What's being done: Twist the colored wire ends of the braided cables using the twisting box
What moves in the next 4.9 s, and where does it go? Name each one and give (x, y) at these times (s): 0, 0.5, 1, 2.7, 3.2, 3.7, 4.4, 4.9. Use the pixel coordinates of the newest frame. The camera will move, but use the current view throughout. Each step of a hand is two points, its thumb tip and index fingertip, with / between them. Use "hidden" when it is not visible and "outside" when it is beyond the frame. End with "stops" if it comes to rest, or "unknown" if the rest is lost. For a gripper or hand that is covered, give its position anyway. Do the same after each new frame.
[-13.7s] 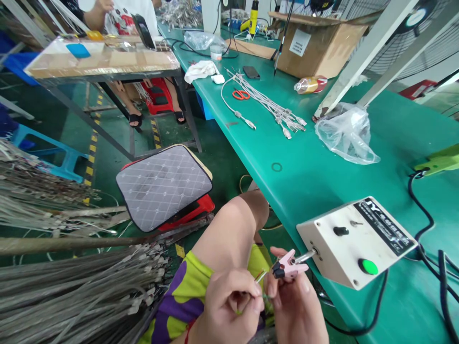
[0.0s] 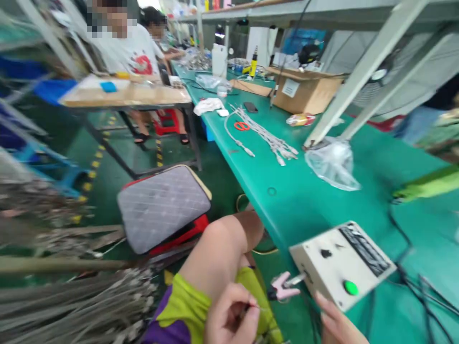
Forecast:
braided cable with colored wire ends: hidden (244, 304) (257, 331) (251, 304) (251, 305) (257, 336) (258, 334) (247, 306)

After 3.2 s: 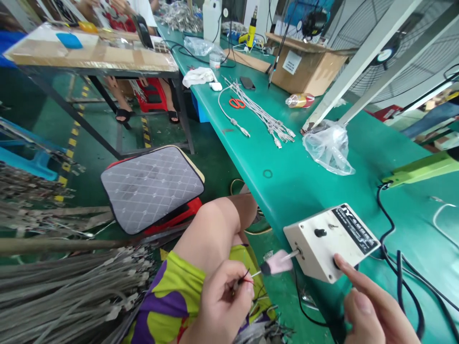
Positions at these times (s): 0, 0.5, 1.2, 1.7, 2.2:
braided cable with colored wire ends: (242, 280) (248, 307) (249, 306) (239, 281) (239, 272)
left hand: (245, 277)/(247, 287) (248, 303)/(253, 310) (254, 311)/(253, 314) (242, 277)/(244, 285) (241, 268)/(244, 274)

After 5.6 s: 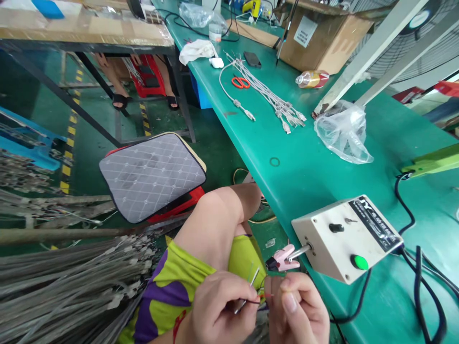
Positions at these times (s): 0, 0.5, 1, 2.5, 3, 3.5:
braided cable with colored wire ends: (247, 299) (257, 305) (246, 285) (250, 280) (247, 294) (249, 294)
left hand: (254, 286)/(253, 300) (254, 302)/(261, 307) (239, 280)/(250, 286) (246, 273)/(256, 279) (244, 286)/(253, 293) (246, 285)/(257, 296)
right hand: (285, 298)/(277, 294) (270, 304)/(264, 299) (304, 265)/(268, 270) unknown

